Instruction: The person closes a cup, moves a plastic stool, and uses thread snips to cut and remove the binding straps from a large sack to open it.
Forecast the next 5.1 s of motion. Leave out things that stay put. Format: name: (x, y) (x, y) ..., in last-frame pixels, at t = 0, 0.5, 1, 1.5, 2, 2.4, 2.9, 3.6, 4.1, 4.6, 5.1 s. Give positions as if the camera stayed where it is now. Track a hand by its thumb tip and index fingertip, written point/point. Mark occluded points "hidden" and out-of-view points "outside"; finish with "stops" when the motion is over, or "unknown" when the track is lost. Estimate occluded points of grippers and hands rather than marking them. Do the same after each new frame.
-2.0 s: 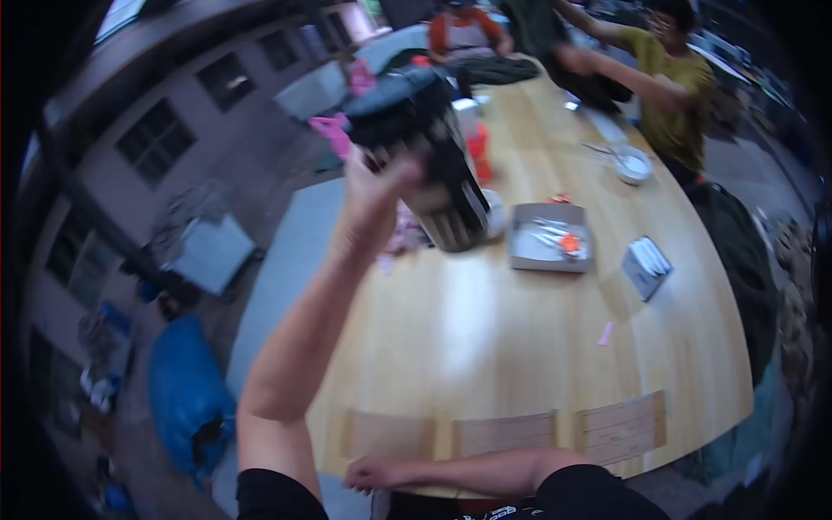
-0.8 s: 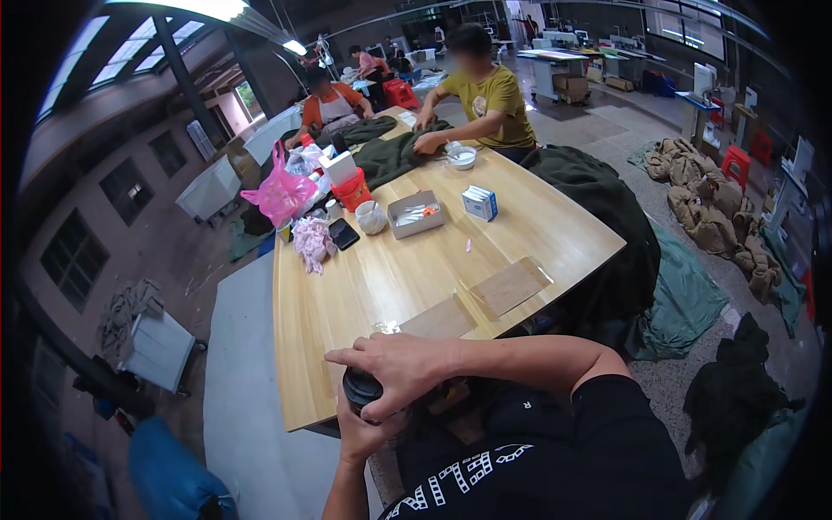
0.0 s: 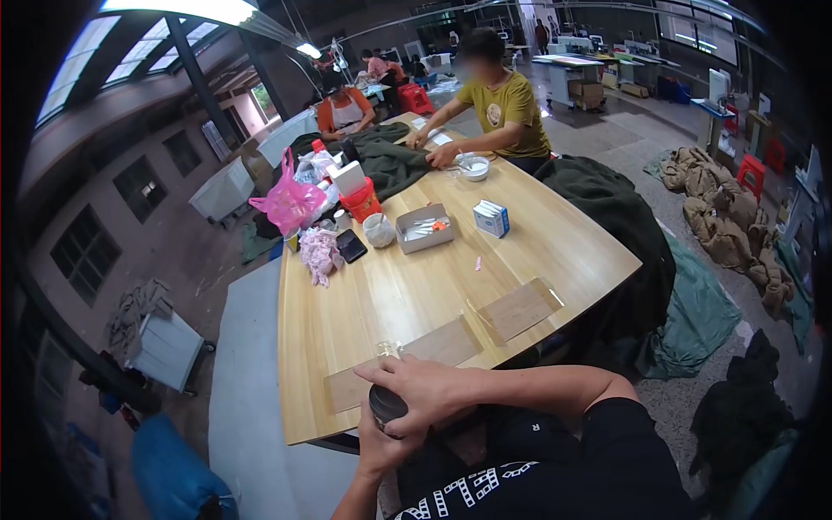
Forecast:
houndstooth travel cup: (393, 424) (405, 449) (388, 431) (394, 438) (345, 412) (296, 449) (256, 451) (223, 394) (313, 431) (386, 391) (405, 395)
black cup lid with straw: (389, 399) (392, 407) (382, 405) (386, 353) (465, 301) (517, 292) (513, 303) (514, 307) (514, 311) (417, 356) (391, 366)
left hand: (424, 426)/(392, 395) (401, 446)/(401, 396) (421, 428)/(391, 396) (402, 448)/(381, 400) (370, 449)/(324, 382) (331, 475)/(253, 390) (267, 449)/(246, 425) (257, 438)/(229, 399) (312, 436)/(297, 380) (407, 415)/(367, 367) (429, 395)/(387, 357)
right hand: (398, 425)/(366, 366) (416, 434)/(348, 382) (386, 428)/(358, 365) (396, 389)/(355, 311) (473, 296)/(457, 239) (546, 266)/(507, 239) (541, 279)/(504, 253) unknown

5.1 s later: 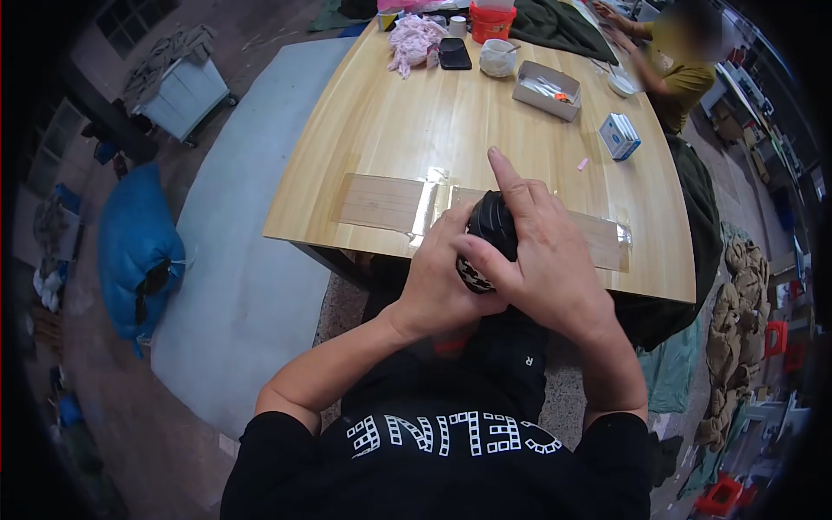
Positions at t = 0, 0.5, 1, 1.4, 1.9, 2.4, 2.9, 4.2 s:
houndstooth travel cup: (476, 270) (479, 252) (489, 245) (488, 244) (522, 97) (558, 17) (534, 38) (538, 38)
black cup lid with straw: (494, 227) (523, 215) (550, 208) (554, 209) (548, 22) outside (548, 11) (546, 13)
left hand: (503, 289)/(485, 206) (512, 285)/(491, 193) (520, 281)/(510, 192) (513, 275)/(505, 194) (528, 80)/(511, 53) (571, 1)/outside (541, 31)/(539, 29) unknown
right hand: (476, 257)/(507, 164) (504, 256)/(528, 163) (516, 250)/(535, 163) (513, 238)/(532, 155) (508, 192)/(513, 177) (514, 156)/(519, 146) (514, 166)/(515, 166) (406, 278)/(419, 269)

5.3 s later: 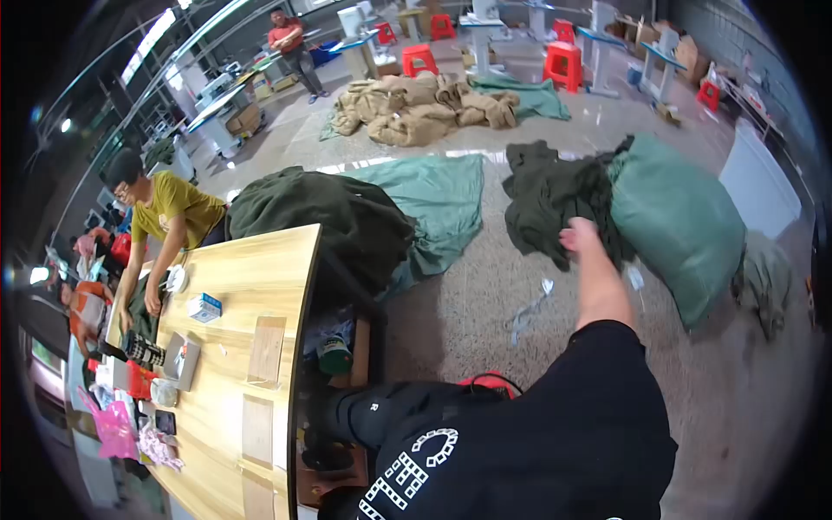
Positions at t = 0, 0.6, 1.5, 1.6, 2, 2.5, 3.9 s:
red plastic stool with black seat pad: (490, 386) hidden hidden hidden (439, 425) (473, 439) (482, 485)
left hand: (311, 443)/(287, 408) outside outside outside outside outside (450, 510)/(446, 512)
right hand: (571, 223)/(569, 226) (339, 396)/(333, 384) (329, 421)/(326, 407) (323, 425)/(324, 409) (382, 475)/(392, 466) (455, 509)/(465, 502) outside

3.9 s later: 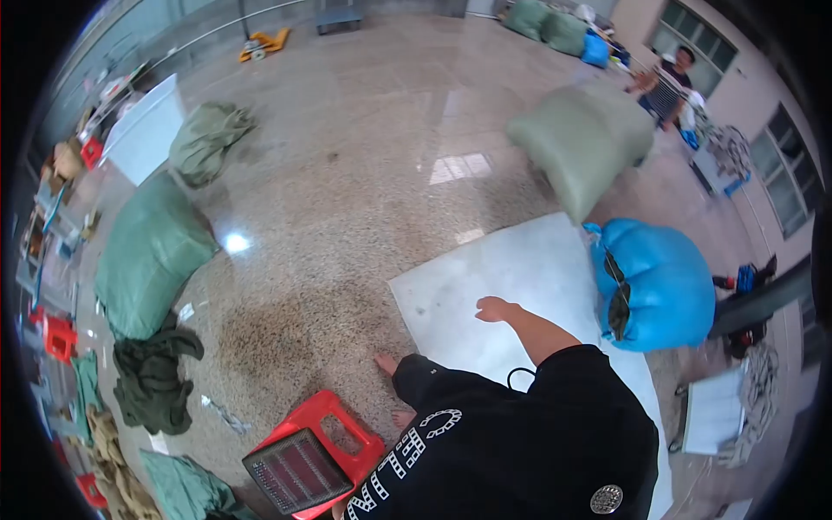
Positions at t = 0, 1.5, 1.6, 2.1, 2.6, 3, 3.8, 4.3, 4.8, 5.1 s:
red plastic stool with black seat pad: (309, 461) (313, 463) (313, 464) (338, 471) (370, 476) (359, 470) stops
large tied gray-green sack: (581, 140) (581, 140) (581, 140) (581, 140) (581, 140) (581, 140) (581, 140) (581, 140) (223, 305) (204, 314)
left hand: (329, 484)/(335, 484) (335, 500)/(335, 489) (337, 502)/(338, 489) (352, 506)/(351, 496) (403, 518)/(403, 507) outside/(415, 513) (426, 488)/(433, 480) (379, 519)/(386, 511) (303, 470)/(312, 459) (224, 406)/(243, 408)
right hand: (478, 315)/(479, 308) (568, 323)/(569, 321) (572, 325)/(573, 319) (538, 328)/(541, 318) (531, 323)/(533, 311) (505, 311)/(510, 293) (464, 239)/(471, 232) (376, 241)/(395, 224) (308, 216)/(327, 194) (269, 222)/(274, 213)

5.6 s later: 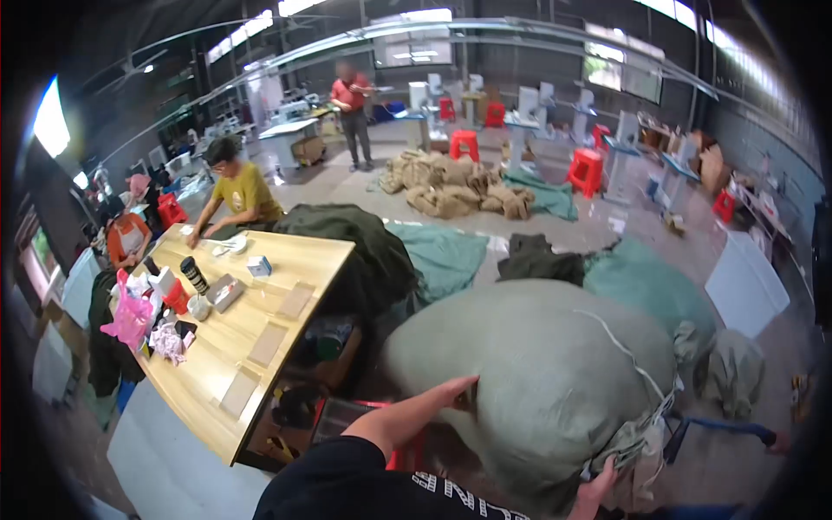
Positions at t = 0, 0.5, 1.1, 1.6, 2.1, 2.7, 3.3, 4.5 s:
large tied gray-green sack: (539, 383) (511, 322) (543, 314) (493, 279) (489, 285) (493, 284) (441, 238) (453, 247)
left hand: (480, 375)/(475, 388) (422, 350)/(422, 351) (489, 312)/(488, 313) (483, 307)/(487, 309) (485, 312)/(488, 316) (485, 300)/(490, 307) (425, 273)/(430, 272) (384, 267)/(375, 262)
right hand: (611, 456)/(610, 450) (507, 306)/(500, 302) (494, 295)/(490, 289) (576, 326)/(593, 316) (594, 343)/(604, 338) (605, 345)/(606, 345) (548, 268)/(547, 278) (448, 203)/(451, 213)

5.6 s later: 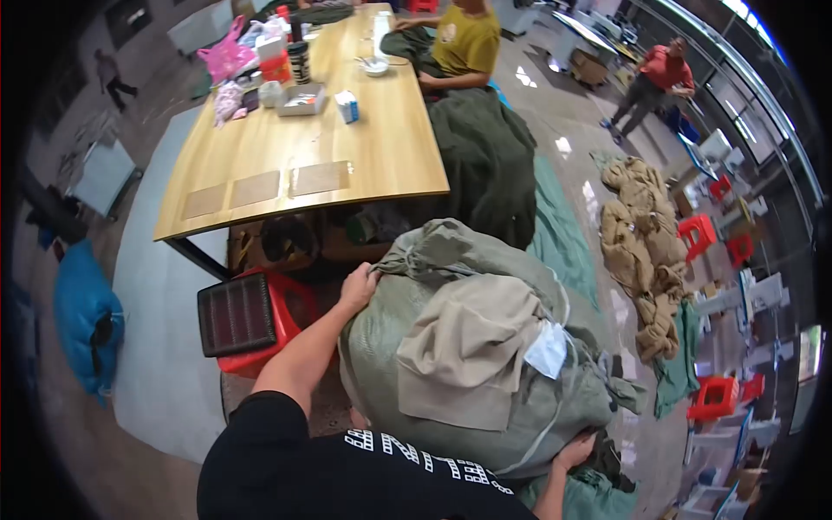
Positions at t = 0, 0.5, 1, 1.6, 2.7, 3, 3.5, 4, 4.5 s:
large tied gray-green sack: (474, 351) (450, 365) (450, 318) (481, 309) (474, 291) (488, 299) (490, 308) (438, 284) (407, 280)
left hand: (378, 272)/(370, 274) (316, 343)/(323, 340) (295, 328)/(297, 330) (442, 307)/(435, 269) (443, 188)/(442, 168) (497, 239)/(498, 229) (468, 249)/(474, 241) (451, 240)/(462, 228) (268, 339)/(272, 354)
right hand: (593, 426)/(596, 428) (596, 415)/(591, 408) (584, 315)/(581, 315) (583, 279)/(579, 285) (577, 252)/(574, 260) (581, 257)/(578, 266) (598, 287)/(612, 278) (494, 287)/(508, 277) (499, 283)/(511, 274)

